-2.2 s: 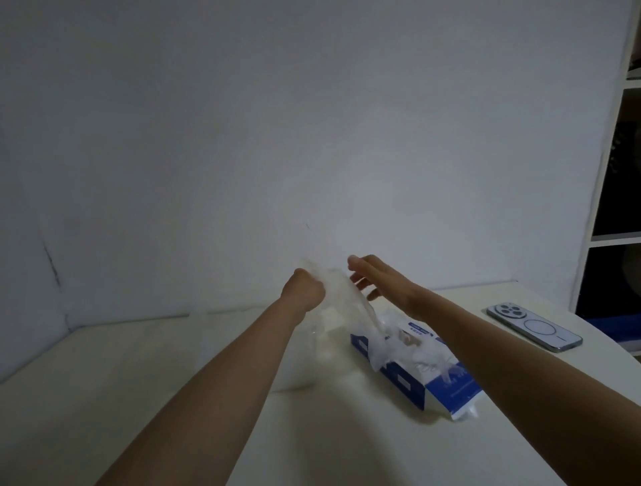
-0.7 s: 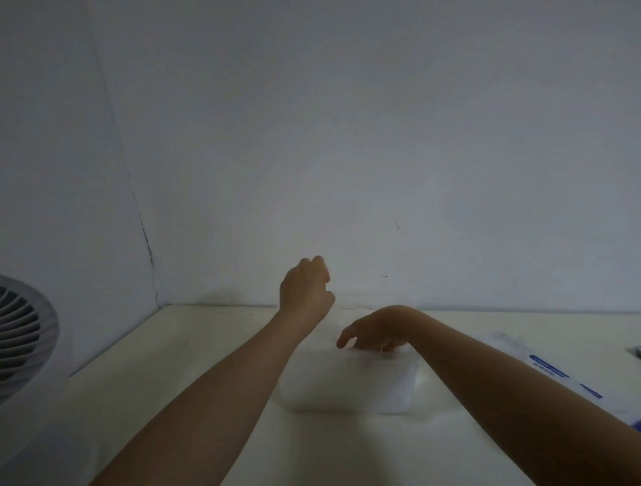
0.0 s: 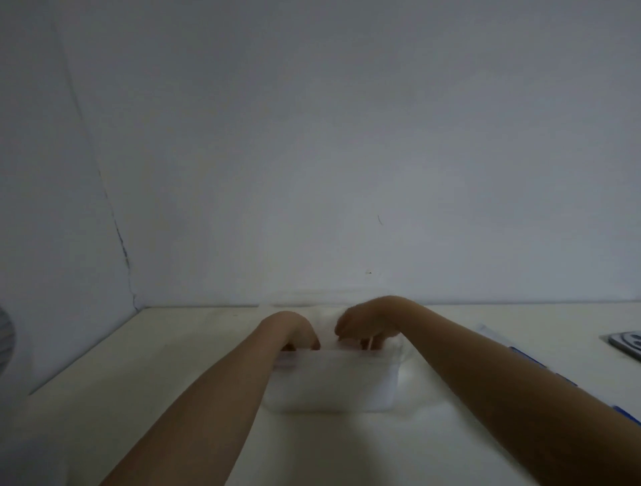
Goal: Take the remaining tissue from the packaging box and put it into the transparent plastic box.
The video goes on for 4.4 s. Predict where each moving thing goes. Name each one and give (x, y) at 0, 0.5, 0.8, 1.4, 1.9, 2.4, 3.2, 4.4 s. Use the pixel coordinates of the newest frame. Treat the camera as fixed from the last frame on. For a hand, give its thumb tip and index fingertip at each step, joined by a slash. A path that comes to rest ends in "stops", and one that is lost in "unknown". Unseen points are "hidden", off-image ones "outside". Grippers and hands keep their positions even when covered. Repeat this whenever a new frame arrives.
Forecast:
thin translucent plastic sheet: (512, 381) (512, 381) (512, 380) (499, 314) (393, 314) (346, 323) (329, 347) hidden
left hand: (315, 345)/(304, 346) (461, 296)/(459, 295) (480, 363)/(474, 370) (484, 282)/(473, 281) (389, 273)/(382, 285) (304, 292)/(303, 302) (317, 302)/(315, 292) (401, 286)/(399, 291)
right hand: (339, 339)/(338, 338) (453, 314)/(474, 320) (504, 361)/(522, 361) (493, 304)/(495, 300) (415, 289)/(403, 291) (380, 288)/(376, 284) (332, 347)/(326, 346) (427, 302)/(424, 309)

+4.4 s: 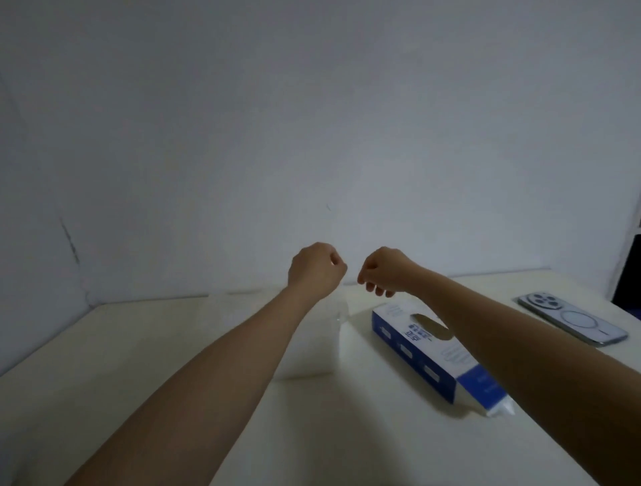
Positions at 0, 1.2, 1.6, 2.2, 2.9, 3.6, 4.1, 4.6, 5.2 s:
blue and white packaging box: (437, 353) (456, 374) (438, 367) stops
thin translucent plastic sheet: hidden (429, 326) (430, 299) (383, 282) (311, 304) (271, 316) (280, 333) (283, 342) hidden
left hand: (338, 261)/(338, 267) (418, 338)/(406, 320) (396, 290)/(404, 300) (353, 264)/(354, 266) (282, 279)/(277, 288) (244, 285)/(240, 296) (268, 333)/(259, 338) (269, 337)/(254, 346) (347, 257)/(347, 261)
right hand: (364, 275)/(362, 282) (421, 299)/(421, 304) (441, 270)/(434, 277) (379, 246)/(365, 272) (303, 283)/(309, 291) (281, 314)/(279, 316) (280, 315)/(283, 316) (294, 332)/(302, 336) (379, 284)/(378, 291)

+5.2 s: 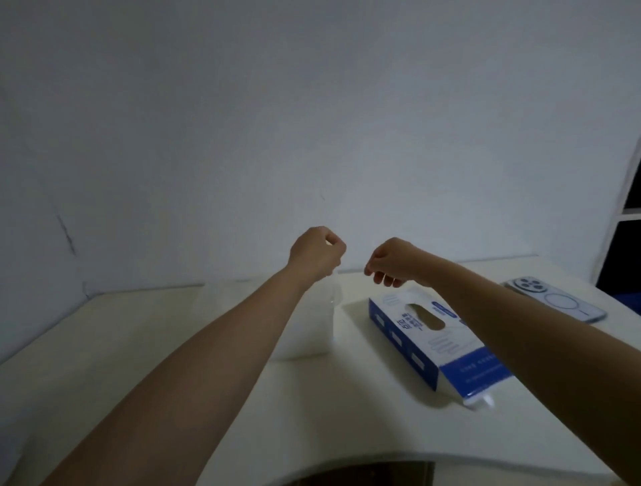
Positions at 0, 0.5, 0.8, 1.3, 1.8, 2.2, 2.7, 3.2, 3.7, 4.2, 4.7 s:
blue and white packaging box: (439, 343) (451, 356) (448, 358) (456, 353) (422, 356) stops
thin translucent plastic sheet: hidden hidden (410, 323) (416, 293) (414, 294) (376, 266) (306, 286) (266, 301) (275, 309) (276, 315) hidden
left hand: (340, 242)/(340, 246) (406, 318)/(401, 315) (408, 325)/(398, 320) (407, 327)/(397, 323) (390, 259)/(396, 273) (345, 238)/(347, 246) (268, 240)/(268, 263) (242, 298)/(239, 300) (268, 272)/(256, 302) (266, 272)/(261, 300) (382, 272)/(385, 281)
right hand: (370, 268)/(370, 275) (417, 317)/(421, 318) (423, 321)/(430, 322) (434, 263)/(431, 269) (416, 256)/(408, 267) (367, 228)/(367, 230) (327, 251)/(328, 241) (276, 288)/(279, 291) (289, 291)/(293, 292) (285, 287)/(288, 291) (397, 290)/(401, 298)

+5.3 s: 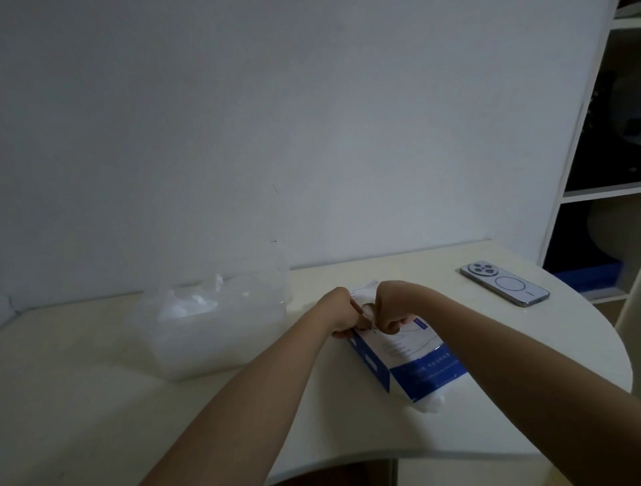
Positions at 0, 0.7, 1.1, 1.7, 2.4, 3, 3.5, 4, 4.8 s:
blue and white packaging box: (404, 351) (408, 348) (409, 349) (388, 349) stops
thin translucent plastic sheet: (369, 315) (381, 309) (382, 296) (376, 266) (280, 286) (222, 303) (227, 322) (229, 327) hidden
left hand: (368, 323)/(362, 322) (366, 322)/(362, 323) (368, 324)/(359, 321) (336, 267)/(343, 272) (246, 245)/(244, 260) (189, 275)/(189, 281) (214, 282)/(208, 304) (210, 282)/(199, 319) (360, 289)/(357, 296)
right hand: (395, 326)/(391, 323) (364, 278)/(380, 290) (370, 255)/(379, 279) (386, 226)/(371, 233) (262, 274)/(281, 273) (220, 276)/(230, 291) (235, 286)/(241, 308) (233, 297)/(247, 307) (370, 295)/(376, 299)

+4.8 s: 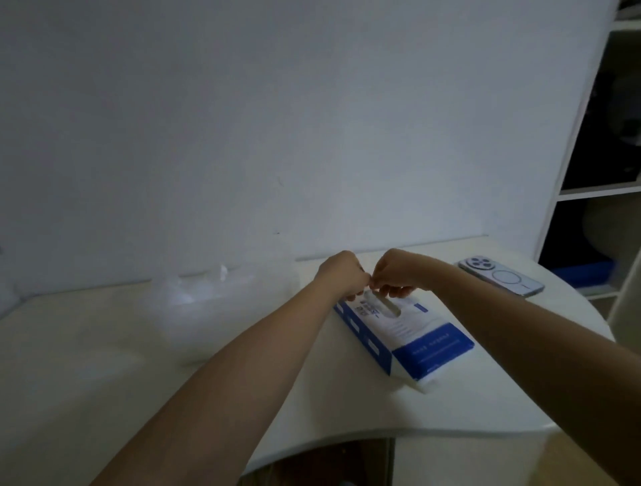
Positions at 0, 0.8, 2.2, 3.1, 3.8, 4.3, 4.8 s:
blue and white packaging box: (403, 331) (410, 336) (410, 335) (410, 331) (344, 339) stops
thin translucent plastic sheet: hidden (382, 306) (381, 293) (398, 248) (282, 249) (240, 257) (224, 288)
left hand: (363, 279)/(361, 285) (371, 312)/(364, 310) (377, 314)/(370, 310) (359, 285)/(362, 294) (257, 225)/(258, 232) (219, 237)/(212, 249) (187, 282)/(185, 278)
right hand: (374, 285)/(379, 289) (387, 306)/(393, 300) (378, 272)/(385, 279) (407, 210)/(393, 220) (269, 227)/(266, 220) (249, 261)/(253, 261) (238, 296)/(241, 293)

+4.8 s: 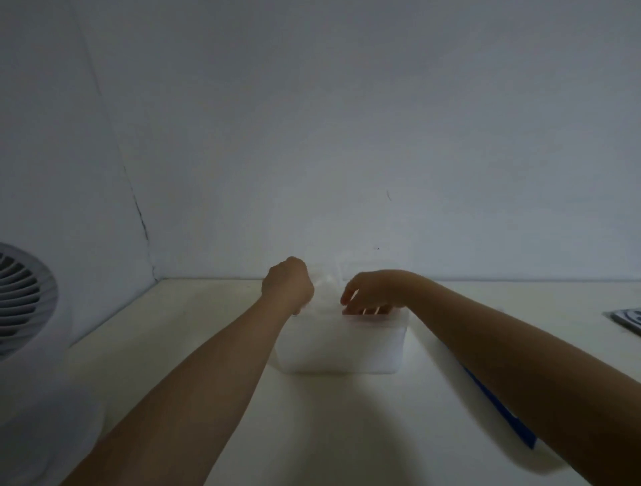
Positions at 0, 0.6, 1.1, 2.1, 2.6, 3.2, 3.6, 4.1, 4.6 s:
blue and white packaging box: (503, 411) (503, 411) (503, 411) (578, 404) (574, 394) (572, 397) (574, 398) (556, 380) (556, 380)
thin translucent plastic sheet: (330, 303) (338, 326) (338, 331) hidden hidden hidden hidden hidden hidden
thin translucent plastic sheet: hidden hidden hidden (523, 345) (519, 337) (523, 339) (539, 316) (508, 276) (386, 281)
left hand: (297, 291)/(295, 286) (330, 305)/(321, 311) (335, 284)/(318, 318) (492, 341)/(482, 347) (495, 351)/(485, 344) (497, 354)/(484, 345) (497, 355)/(486, 348) (437, 206)/(466, 258) (356, 253)/(356, 258)
right hand: (347, 313)/(346, 309) (334, 288)/(339, 304) (335, 291)/(354, 311) (518, 323)/(525, 330) (514, 307)/(523, 325) (520, 318)/(538, 328) (534, 285)/(533, 300) (502, 252)/(486, 235) (386, 269)/(371, 262)

